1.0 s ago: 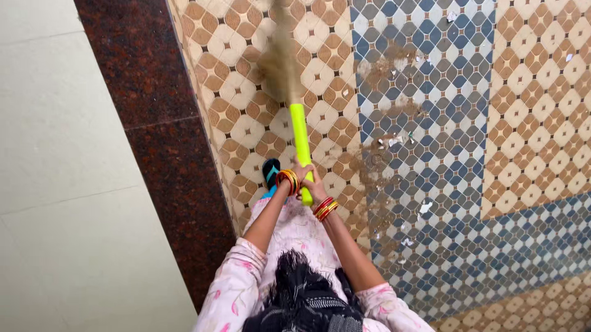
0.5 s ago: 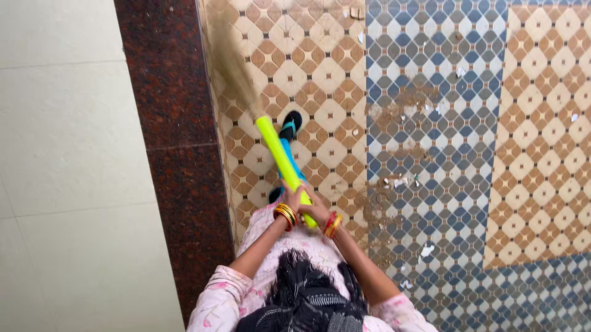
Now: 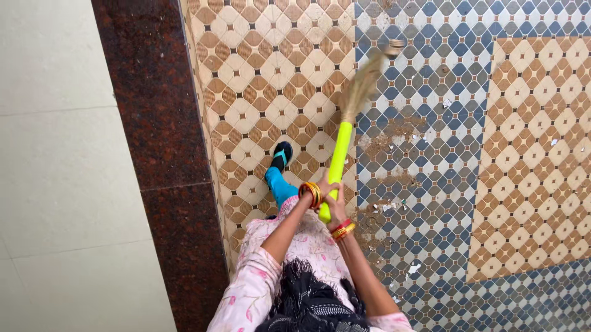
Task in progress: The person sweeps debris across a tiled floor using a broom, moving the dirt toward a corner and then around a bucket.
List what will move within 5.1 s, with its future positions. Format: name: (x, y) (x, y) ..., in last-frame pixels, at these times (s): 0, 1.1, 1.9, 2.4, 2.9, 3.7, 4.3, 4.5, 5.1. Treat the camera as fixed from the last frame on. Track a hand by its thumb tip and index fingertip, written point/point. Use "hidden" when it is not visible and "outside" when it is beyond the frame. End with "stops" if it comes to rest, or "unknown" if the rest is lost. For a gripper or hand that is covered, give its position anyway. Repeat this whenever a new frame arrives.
grass broom with neon green handle: (346, 124) (311, 26) outside outside outside outside outside outside outside
small brown cardboard scrap: (394, 48) (489, 51) stops
left hand: (339, 185)/(326, 168) (326, 117)/(309, 98) (337, 50)/(326, 34) (299, 10)/(278, 12) outside outside outside outside outside
right hand: (324, 197)/(337, 181) (307, 135)/(319, 115) (313, 58)/(336, 45) (287, 16)/(296, 8) outside outside outside outside outside

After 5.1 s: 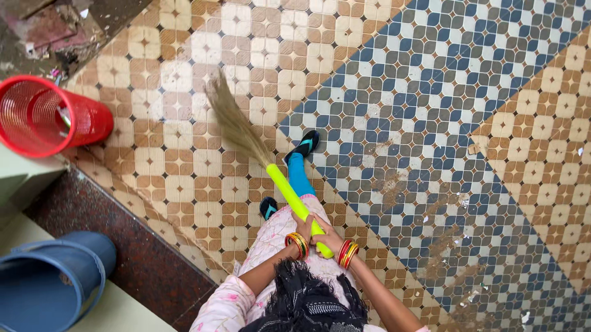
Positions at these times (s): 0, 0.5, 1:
grass broom with neon green handle: (272, 167) (371, 77) (339, 71)
left hand: (313, 212)/(297, 206) (373, 144)/(359, 129) (364, 119)/(344, 115)
right hand: (314, 240)/(315, 212) (359, 160)/(373, 145) (359, 140)/(362, 125)

